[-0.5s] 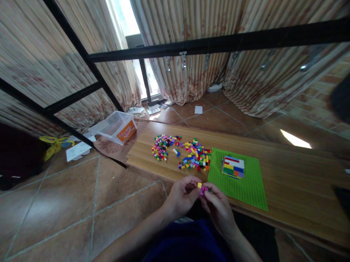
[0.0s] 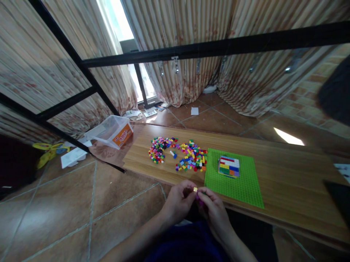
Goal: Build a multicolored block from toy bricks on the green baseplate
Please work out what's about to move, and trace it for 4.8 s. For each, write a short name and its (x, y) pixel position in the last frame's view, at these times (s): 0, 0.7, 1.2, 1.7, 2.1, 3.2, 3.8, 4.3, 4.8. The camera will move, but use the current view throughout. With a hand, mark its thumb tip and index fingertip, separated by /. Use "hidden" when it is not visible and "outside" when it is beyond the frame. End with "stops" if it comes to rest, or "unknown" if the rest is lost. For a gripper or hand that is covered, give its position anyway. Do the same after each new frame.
small yellow brick: (195, 189) (187, 182) (178, 167) hidden hidden hidden hidden hidden hidden
magenta brick piece with yellow end: (199, 200) (203, 191) (196, 156) hidden hidden hidden hidden hidden hidden
left hand: (198, 193)/(198, 193) (189, 185)/(188, 183) (179, 170)/(180, 166) (170, 158)/(174, 152) (173, 155)/(175, 155) (174, 153)/(179, 147) (175, 142)/(176, 142) (199, 156)/(202, 159) (224, 176)/(221, 173)
right hand: (197, 191)/(196, 195) (203, 183)/(199, 184) (193, 151)/(193, 152) (187, 148)/(187, 150) (195, 145)/(193, 146) (187, 147)/(182, 145) (190, 159)/(184, 158) (211, 183)/(203, 180) (226, 181)/(223, 176)

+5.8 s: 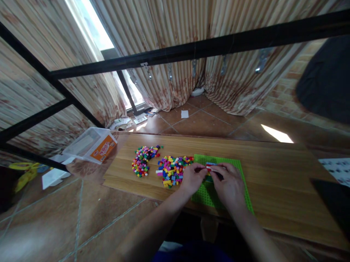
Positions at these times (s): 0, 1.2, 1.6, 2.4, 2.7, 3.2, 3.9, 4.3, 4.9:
left hand: (207, 170)/(208, 171) (204, 165)/(207, 168) (211, 168)/(209, 167) (172, 194)/(173, 188) (165, 191)/(165, 186) (166, 189)/(167, 183) (172, 193)/(167, 182) (171, 193)/(167, 182) (171, 190)/(165, 179)
right hand: (211, 170)/(210, 168) (227, 172)/(226, 166) (238, 186)/(236, 179) (236, 192)/(235, 185) (199, 194)/(197, 187) (192, 181)/(191, 176) (187, 175)/(183, 170) (192, 163)/(188, 156) (182, 166)/(180, 163)

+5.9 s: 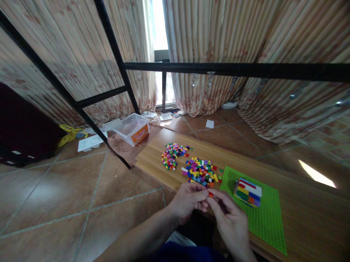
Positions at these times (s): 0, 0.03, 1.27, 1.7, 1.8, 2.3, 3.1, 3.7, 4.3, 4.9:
small green brick: hidden hidden hidden hidden hidden hidden (216, 190) (215, 198) (222, 204) (230, 204)
tiny yellow brick: hidden hidden hidden hidden hidden hidden (213, 189) (212, 199) (214, 203) (217, 206)
left hand: (213, 193)/(210, 195) (213, 193)/(210, 196) (192, 164)/(195, 165) (195, 166)/(199, 165) (196, 168)/(200, 166) (194, 166)/(199, 166) (214, 194)/(219, 189) (213, 203)/(220, 183) (226, 202)/(220, 214) (219, 204)/(220, 209)
right hand: (209, 199)/(206, 192) (209, 199)/(207, 192) (210, 175)/(208, 174) (209, 183)/(207, 182) (211, 186)/(207, 184) (212, 191)/(208, 188) (221, 194)/(217, 190) (217, 202)/(214, 198) (222, 208)/(218, 204) (229, 204)/(226, 200)

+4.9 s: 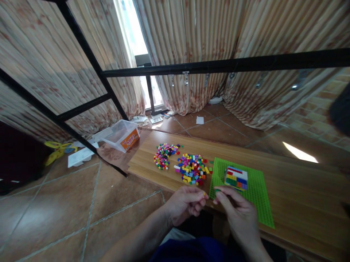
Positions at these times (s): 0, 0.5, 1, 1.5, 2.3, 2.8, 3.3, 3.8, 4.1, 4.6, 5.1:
small green brick: (217, 191) (207, 177) hidden hidden hidden hidden hidden hidden hidden hidden hidden
tiny yellow brick: (206, 196) (185, 169) hidden hidden hidden hidden hidden hidden hidden hidden hidden
small yellow brick: hidden hidden hidden hidden (195, 165) (205, 178) (206, 183) (207, 186) hidden hidden hidden
left hand: (206, 193)/(208, 198) (188, 169)/(188, 174) (191, 165)/(190, 166) (185, 154)/(187, 154) (196, 166)/(199, 164) (209, 181)/(208, 182) (203, 183)/(204, 186) (188, 184)/(187, 189) (184, 180)/(184, 185) (185, 173)/(187, 176) (185, 169)/(187, 171)
right hand: (216, 192)/(213, 189) (208, 178)/(207, 177) (201, 168)/(199, 167) (203, 173)/(201, 173) (206, 169)/(203, 169) (208, 177)/(204, 176) (203, 181)/(200, 182) (208, 179)/(206, 182) (201, 167)/(200, 169) (197, 164)/(197, 165) (201, 176)/(200, 176)

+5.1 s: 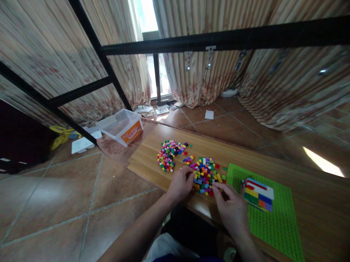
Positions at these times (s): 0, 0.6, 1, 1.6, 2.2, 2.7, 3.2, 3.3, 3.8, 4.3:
small dark green brick: hidden hidden hidden hidden hidden (210, 204) (217, 216) (217, 217) hidden hidden
left hand: (194, 175)/(195, 176) (198, 160)/(201, 160) (199, 158)/(200, 157) (199, 167)/(203, 164) (210, 179)/(215, 177) (214, 210)/(213, 211) (220, 220)/(217, 224) (221, 220)/(216, 223) (189, 190)/(190, 189) (190, 174)/(195, 170)
right hand: (214, 187)/(211, 186) (221, 194)/(217, 192) (225, 196)/(220, 193) (218, 181)/(215, 178) (220, 182)/(213, 181) (214, 208)/(207, 209) (221, 219)/(213, 222) (223, 219)/(215, 222) (225, 194)/(220, 196) (212, 170)/(211, 169)

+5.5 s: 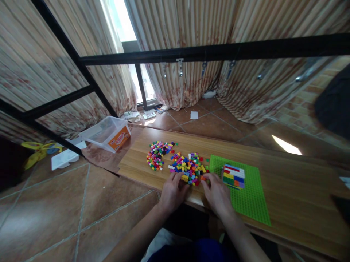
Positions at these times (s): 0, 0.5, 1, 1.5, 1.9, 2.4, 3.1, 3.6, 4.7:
orange brick: (203, 178) (247, 186) (244, 179) hidden hidden hidden (242, 182) stops
left hand: (186, 186)/(185, 174) (185, 182)/(184, 173) (202, 186)/(204, 177) (235, 192)/(243, 180) (235, 190)/(241, 179) (234, 191)/(241, 179) (170, 178)/(172, 169) (168, 172)/(171, 163) (170, 173)/(173, 165)
right hand: (205, 180)/(202, 179) (248, 188)/(247, 188) (245, 180)/(242, 179) (247, 181)/(241, 178) (244, 177)/(244, 176) (243, 176)/(244, 176) (212, 205)/(209, 203) (191, 189)/(187, 187) (192, 156)/(189, 153)

